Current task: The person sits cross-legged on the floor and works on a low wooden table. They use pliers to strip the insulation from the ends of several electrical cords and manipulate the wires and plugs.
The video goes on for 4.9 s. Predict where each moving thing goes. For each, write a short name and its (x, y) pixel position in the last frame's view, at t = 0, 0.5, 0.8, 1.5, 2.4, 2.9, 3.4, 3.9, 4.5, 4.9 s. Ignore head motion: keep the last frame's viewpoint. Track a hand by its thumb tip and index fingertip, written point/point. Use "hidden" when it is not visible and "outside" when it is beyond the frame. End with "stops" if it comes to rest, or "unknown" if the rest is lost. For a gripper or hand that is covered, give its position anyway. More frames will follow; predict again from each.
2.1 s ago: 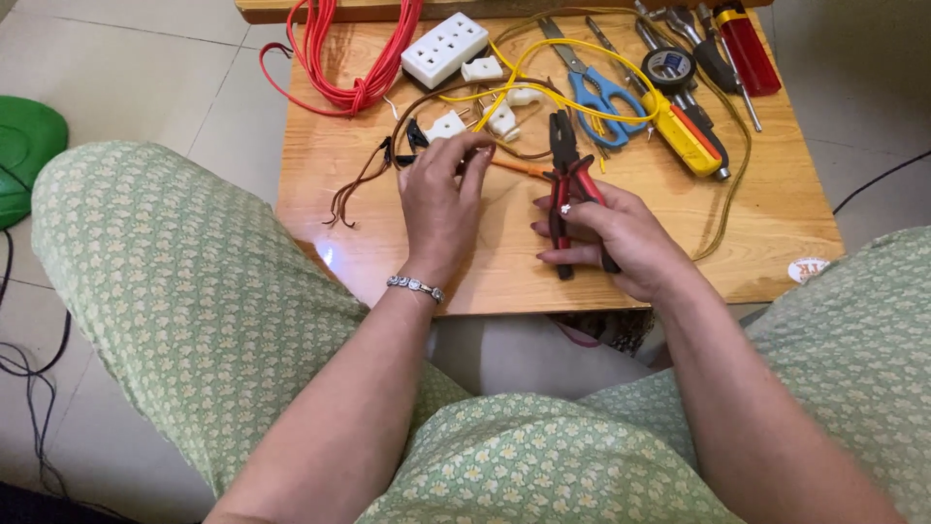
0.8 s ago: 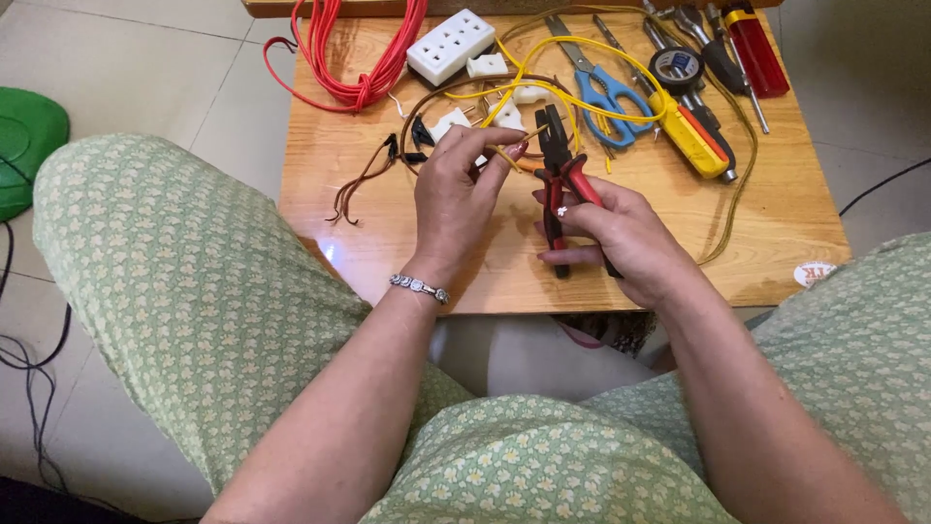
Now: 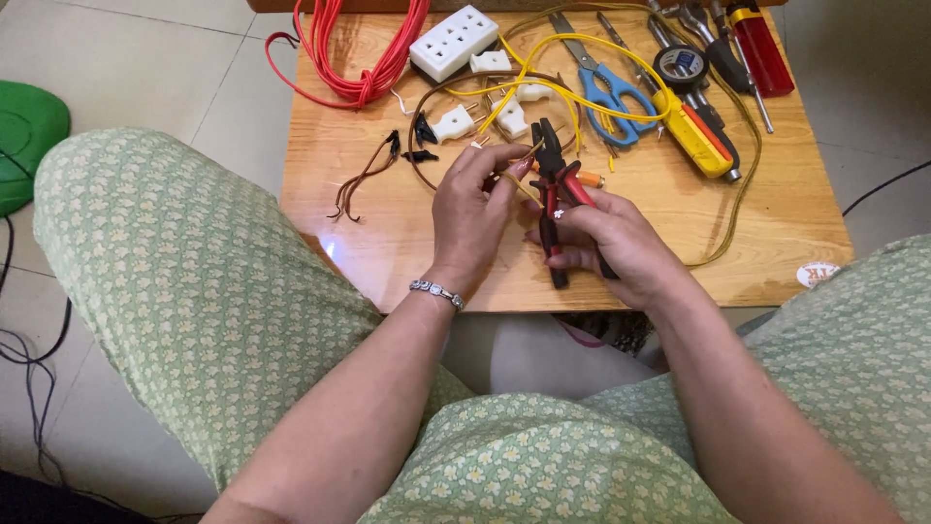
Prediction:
left hand: (527, 166)/(528, 151) (526, 171)/(530, 155) (526, 171)/(530, 155) (518, 151)/(520, 147) (521, 158)/(526, 155) (525, 161)/(525, 155) (530, 168)/(526, 169) (518, 154)/(516, 165) (527, 158)/(530, 147) (516, 151)/(522, 144)
right hand: (556, 217)/(541, 200) (560, 220)/(542, 201) (559, 217)/(540, 198) (557, 220)/(542, 197) (555, 235)/(534, 212) (554, 234)/(537, 210) (556, 233)/(543, 226) (548, 229)/(538, 216) (548, 225)/(536, 210) (541, 226)/(529, 204)

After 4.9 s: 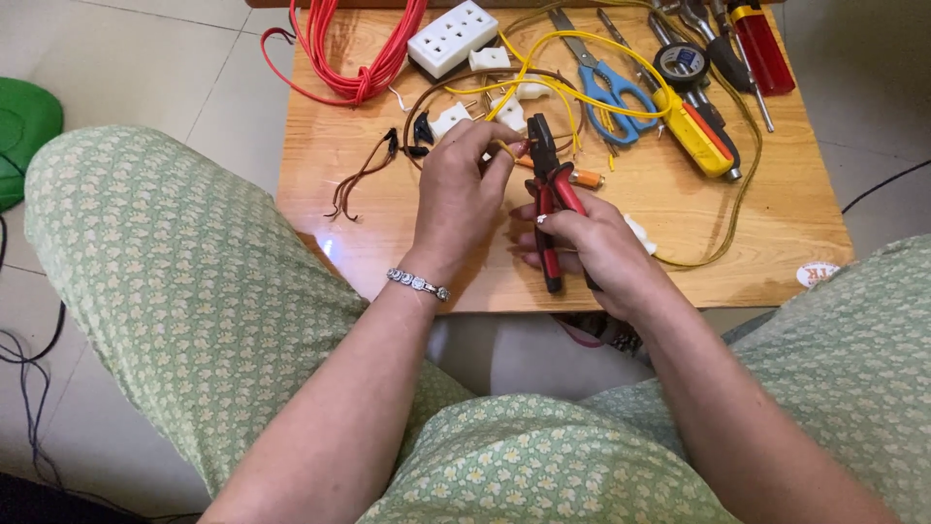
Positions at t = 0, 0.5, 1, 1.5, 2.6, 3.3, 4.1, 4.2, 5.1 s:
left hand: (516, 148)/(522, 142) (508, 149)/(512, 157) (508, 149)/(511, 162) (507, 149)/(509, 168) (517, 157)/(519, 158) (506, 154)/(513, 171) (514, 171)/(514, 147) (509, 172)/(514, 151) (499, 185)/(497, 145)

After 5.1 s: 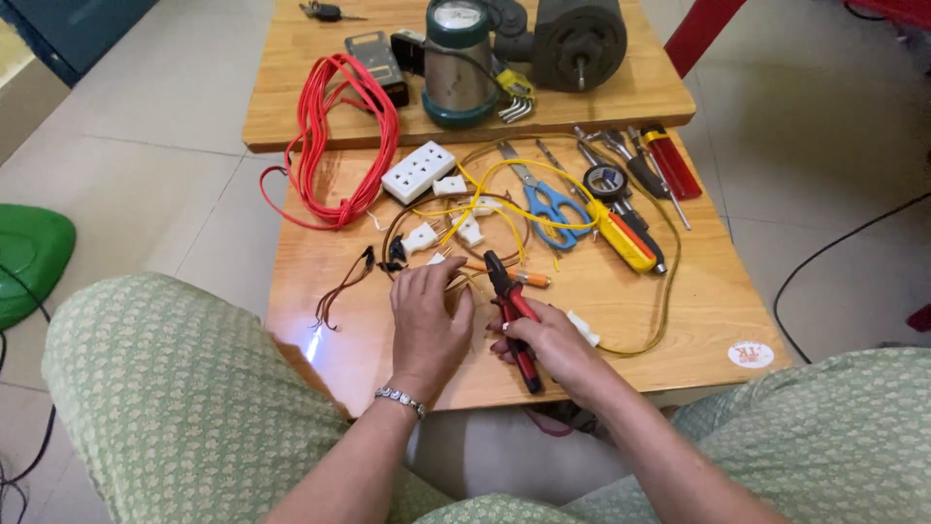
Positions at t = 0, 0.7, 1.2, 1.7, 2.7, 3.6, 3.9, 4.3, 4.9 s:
left hand: (468, 294)/(464, 261) (464, 295)/(467, 267) (474, 300)/(472, 266) (470, 294)/(467, 270) (480, 277)/(477, 269) (477, 274)/(481, 272) (476, 272)/(480, 270) (478, 272)/(479, 272) (470, 270)/(477, 268)

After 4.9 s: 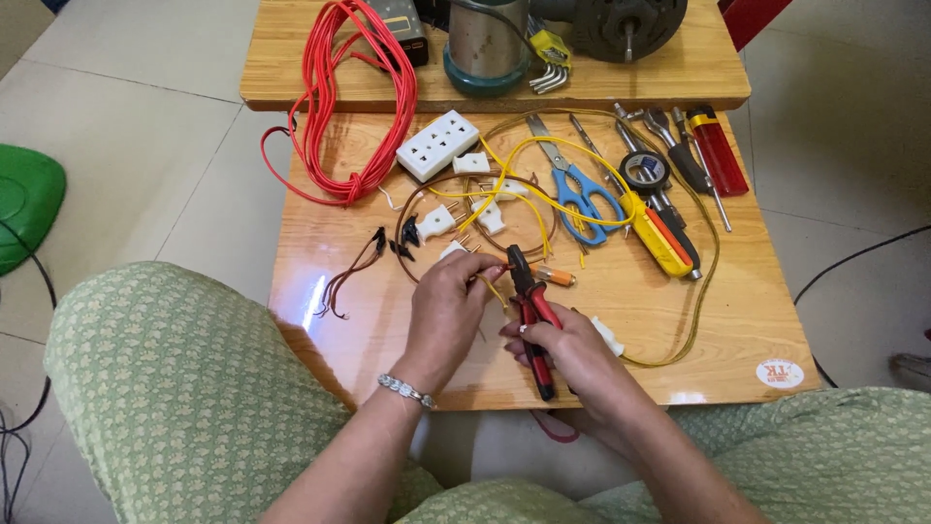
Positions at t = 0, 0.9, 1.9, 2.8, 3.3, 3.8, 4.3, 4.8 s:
red and black pliers: (529, 298) (525, 286) (526, 283) (526, 276) (531, 274) (530, 276) (527, 274) (519, 275)
left hand: (495, 271)/(503, 268) (489, 255)/(499, 269) (493, 251)/(500, 270) (496, 247)/(501, 268) (492, 246)/(498, 247) stops
right hand: (525, 333)/(516, 324) (518, 323)/(507, 315) (516, 317)/(509, 312) (518, 312)/(506, 302) (526, 310)/(514, 297) (532, 315)/(521, 288) (526, 308)/(514, 293) (514, 305)/(504, 288)

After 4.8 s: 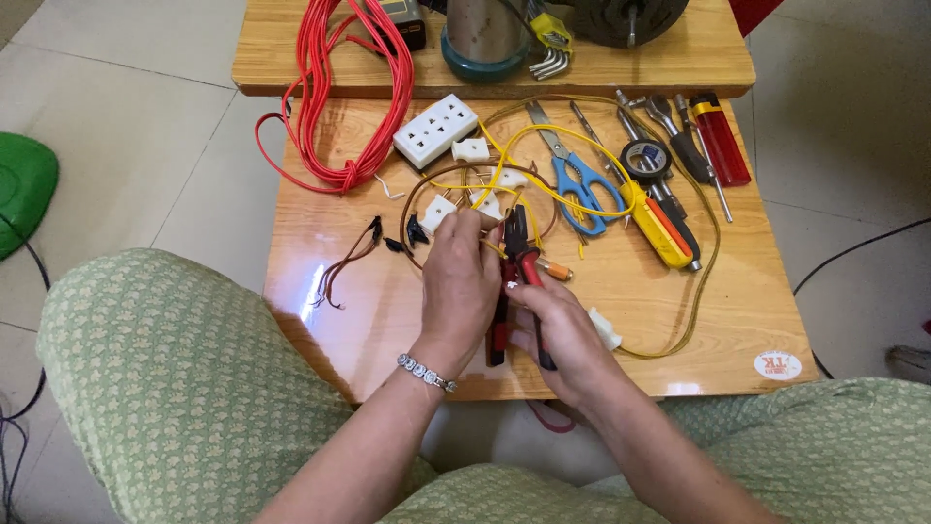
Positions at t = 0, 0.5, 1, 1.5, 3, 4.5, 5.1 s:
red and black pliers: (519, 262) (517, 260) (516, 279) (513, 282) (513, 279) (544, 277) (535, 273)
left hand: (496, 233)/(495, 232) (497, 239)/(497, 230) (500, 261)/(503, 257) (499, 267)/(501, 262) (499, 263)/(501, 258) (463, 279)/(473, 257) (482, 227)/(486, 225)
right hand: (513, 293)/(504, 275) (510, 291)/(501, 275) (509, 309)/(500, 297) (503, 309)/(490, 290) (503, 305)/(492, 285) (537, 305)/(530, 277) (531, 307)/(526, 268)

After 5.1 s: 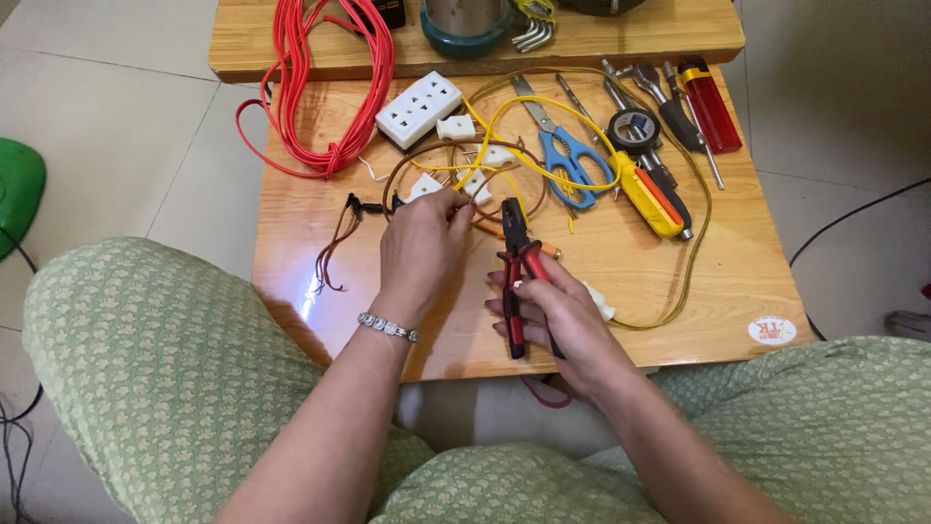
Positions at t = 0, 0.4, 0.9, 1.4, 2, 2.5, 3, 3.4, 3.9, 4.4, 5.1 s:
red and black pliers: (521, 255) (516, 238) stops
right hand: (517, 289)/(512, 251) (517, 287)/(520, 227) (507, 281)/(511, 221) (505, 280)/(511, 222) (501, 278)/(509, 218) (495, 286)/(505, 225) (493, 278)/(489, 262) (492, 271)/(490, 261) (497, 269)/(491, 263) (502, 268)/(499, 256) (498, 266)/(491, 263)

